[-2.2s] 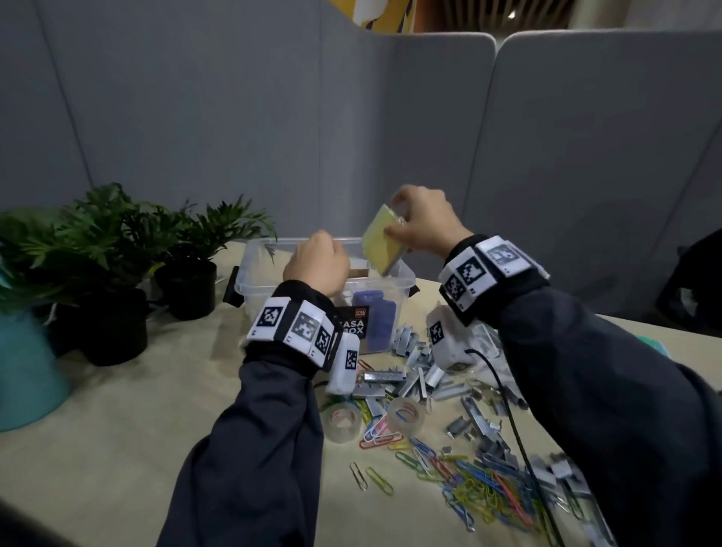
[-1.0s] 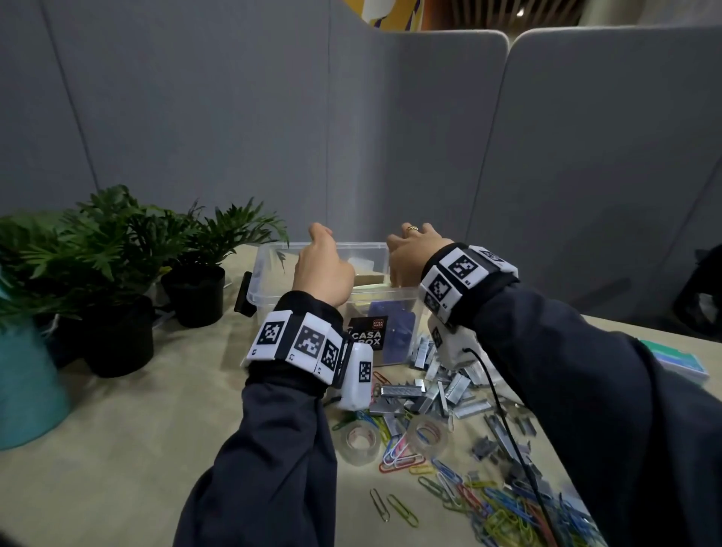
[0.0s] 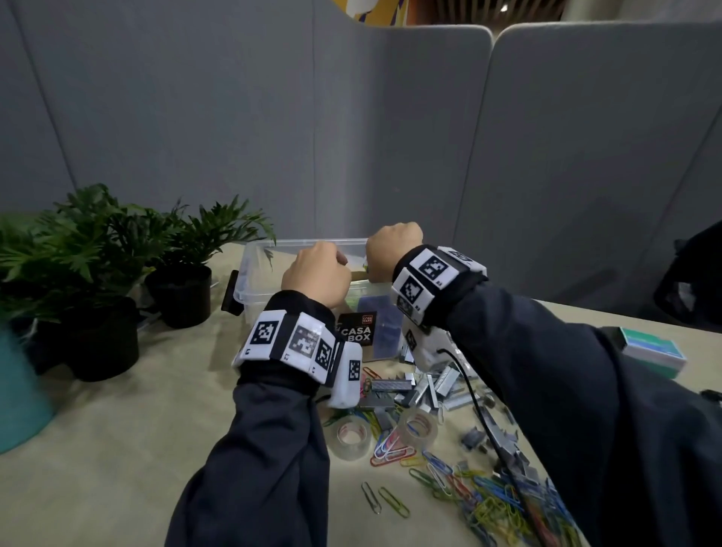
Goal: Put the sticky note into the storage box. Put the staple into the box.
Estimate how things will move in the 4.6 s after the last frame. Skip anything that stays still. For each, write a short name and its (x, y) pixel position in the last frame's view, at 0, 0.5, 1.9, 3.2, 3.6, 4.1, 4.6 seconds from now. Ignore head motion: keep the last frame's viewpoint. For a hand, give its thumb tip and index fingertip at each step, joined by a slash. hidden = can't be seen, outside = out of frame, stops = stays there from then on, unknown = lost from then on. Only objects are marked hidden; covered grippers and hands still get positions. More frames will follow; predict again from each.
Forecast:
small blue packet: (372, 270) (380, 264) hidden (394, 281) hidden hidden hidden
clear tape roll: (351, 435) (351, 435) (351, 435) hidden (355, 274) hidden hidden
clear tape roll: (417, 427) (417, 427) (417, 427) (450, 342) (376, 259) hidden hidden
left hand: (330, 266)/(345, 259) (328, 262)/(340, 247) (294, 260)/(306, 241) (371, 455)/(349, 419) (364, 294)/(334, 276) (370, 256)/(342, 245) (377, 271)/(346, 270)
right hand: (369, 258)/(376, 259) (382, 280)/(369, 252) (361, 308)/(350, 295) (460, 361)/(450, 329) (374, 273)/(373, 251) (367, 283)/(376, 286) (381, 281)/(371, 289)

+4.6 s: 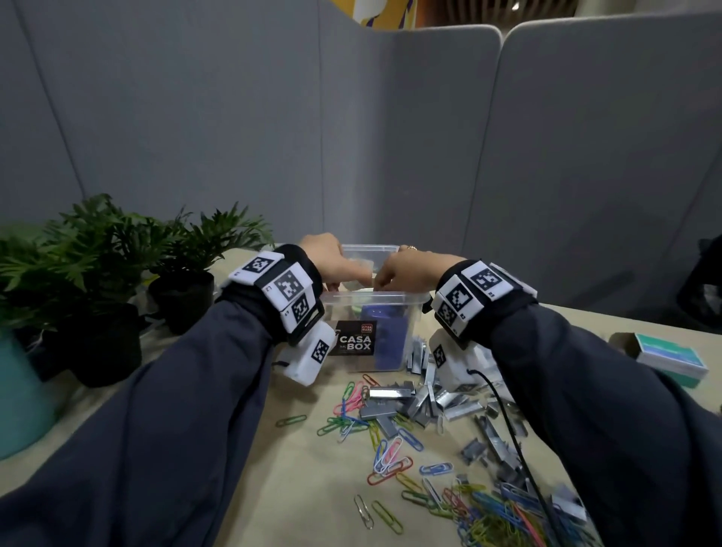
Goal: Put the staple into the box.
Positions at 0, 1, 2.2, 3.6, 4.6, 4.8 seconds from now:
open green staple box: hidden hidden hidden outside (608, 462) (609, 467)
left hand: (375, 276)/(343, 276) (365, 288)/(357, 295) (358, 287)/(356, 303) (588, 322)/(602, 335) (566, 447)/(571, 386) (564, 462)/(566, 418)
right hand: (380, 286)/(372, 294) (367, 282)/(371, 282) (514, 325)/(520, 326) outside (610, 464)/(611, 424) (609, 493)/(608, 431)

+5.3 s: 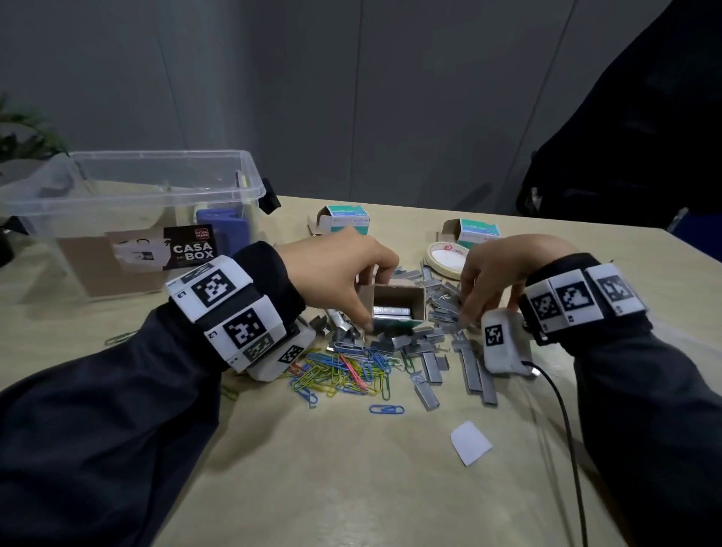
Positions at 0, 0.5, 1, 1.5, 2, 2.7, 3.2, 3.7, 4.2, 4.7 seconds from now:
open green staple box: (397, 309) (396, 307) (389, 297) (391, 301) (391, 301) (391, 301) (391, 301) (390, 299) (398, 312) (398, 314)
silver staple strip: hidden hidden (445, 289) (460, 298) (433, 250) (424, 220) (406, 212) (409, 246) (406, 283) (413, 312)
left hand: (375, 328)/(371, 288) (376, 328)/(367, 287) (379, 291)/(375, 263) (390, 289)/(381, 248) (424, 271)/(420, 269) (409, 214)/(408, 207) (393, 219)/(389, 210) (396, 296)/(388, 271) (399, 320)/(399, 285) (380, 332)/(390, 300)
right hand: (457, 325)/(469, 313) (442, 320)/(459, 312) (464, 293)/(456, 287) (470, 288)/(460, 283) (452, 252)/(435, 237) (436, 239)/(422, 220) (426, 210)/(414, 204) (424, 238)/(424, 232) (422, 278)/(413, 267) (435, 313)/(428, 308)

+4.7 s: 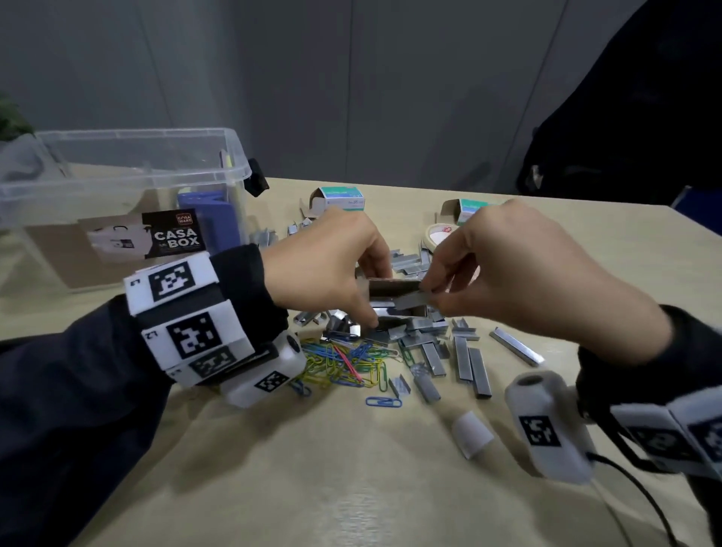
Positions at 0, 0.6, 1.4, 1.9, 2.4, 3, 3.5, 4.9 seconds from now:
open green staple box: (395, 302) (392, 296) (390, 289) (390, 291) (390, 292) (390, 292) (393, 295) (387, 291)
silver staple strip: (411, 300) (383, 286) hidden hidden hidden hidden hidden hidden
silver staple strip: (464, 359) (464, 359) (464, 359) (465, 358) (451, 349) (453, 352) (459, 326) hidden
left hand: (377, 321)/(387, 287) (382, 302)/(383, 276) (376, 286)/(377, 271) (377, 288)/(382, 271) (378, 289)/(383, 275) (376, 288)/(381, 269) (381, 296)/(382, 275) (375, 285)/(383, 279)
right hand: (434, 301)/(427, 296) (386, 275)/(381, 271) (466, 341)/(447, 340) (476, 337)/(458, 341) (477, 348)/(467, 338) (479, 358)/(467, 341) (488, 333)/(472, 321) (398, 268)/(388, 260)

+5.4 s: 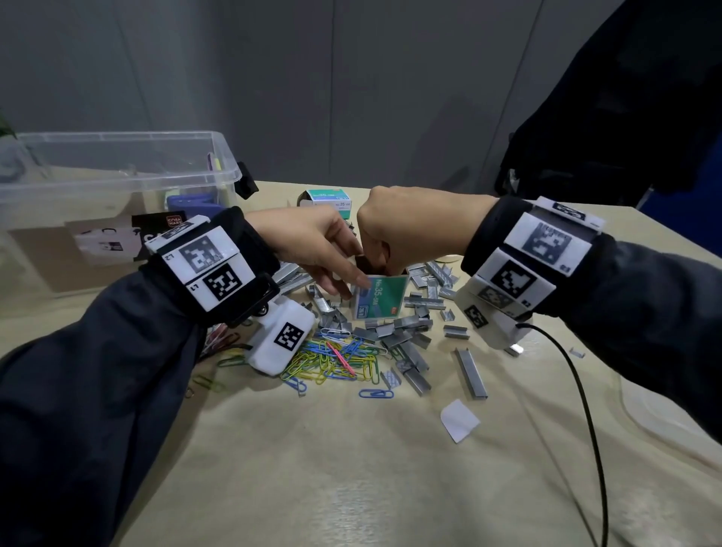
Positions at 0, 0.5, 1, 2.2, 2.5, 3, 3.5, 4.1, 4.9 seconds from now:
silver staple strip: (470, 373) (470, 373) (485, 373) (402, 200) (398, 178) (371, 173) (406, 244) (411, 282) hidden
left hand: (370, 284)/(376, 276) (372, 284)/(371, 282) (371, 275)/(367, 253) (407, 231)/(398, 237) (382, 180)/(377, 190) (350, 172)/(353, 182) (383, 297)/(376, 266) (385, 327)/(364, 279) (372, 293)/(358, 271)
right hand: (382, 266)/(376, 269) (447, 322)/(464, 307) (454, 365)/(463, 355) (426, 190)/(408, 184) (414, 183)/(404, 166) (384, 168)/(384, 152) (418, 241)/(417, 234) (420, 282)/(434, 271) (386, 263)/(382, 256)

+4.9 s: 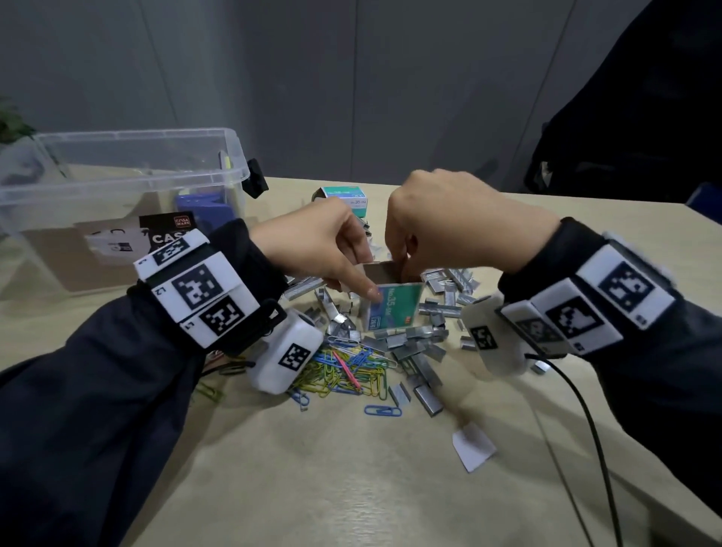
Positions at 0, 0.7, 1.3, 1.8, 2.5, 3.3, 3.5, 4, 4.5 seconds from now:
silver staple strip: (540, 367) (531, 361) (502, 305) (439, 184) (395, 138) (386, 135) (389, 150) (421, 228) (422, 279)
left hand: (381, 301)/(368, 276) (421, 287)/(397, 250) (411, 218)/(403, 220) (433, 220)/(409, 224) (370, 145)/(358, 148) (370, 144)/(364, 151) (366, 155)/(362, 163) (395, 307)/(395, 271) (397, 330)/(381, 285)
right hand: (398, 269)/(394, 261) (509, 357)/(525, 334) (493, 299)/(487, 295) (432, 186)/(424, 198) (398, 141)/(394, 141) (412, 140)/(404, 117) (399, 160)/(399, 125) (432, 227)/(428, 212) (432, 286)/(429, 264)

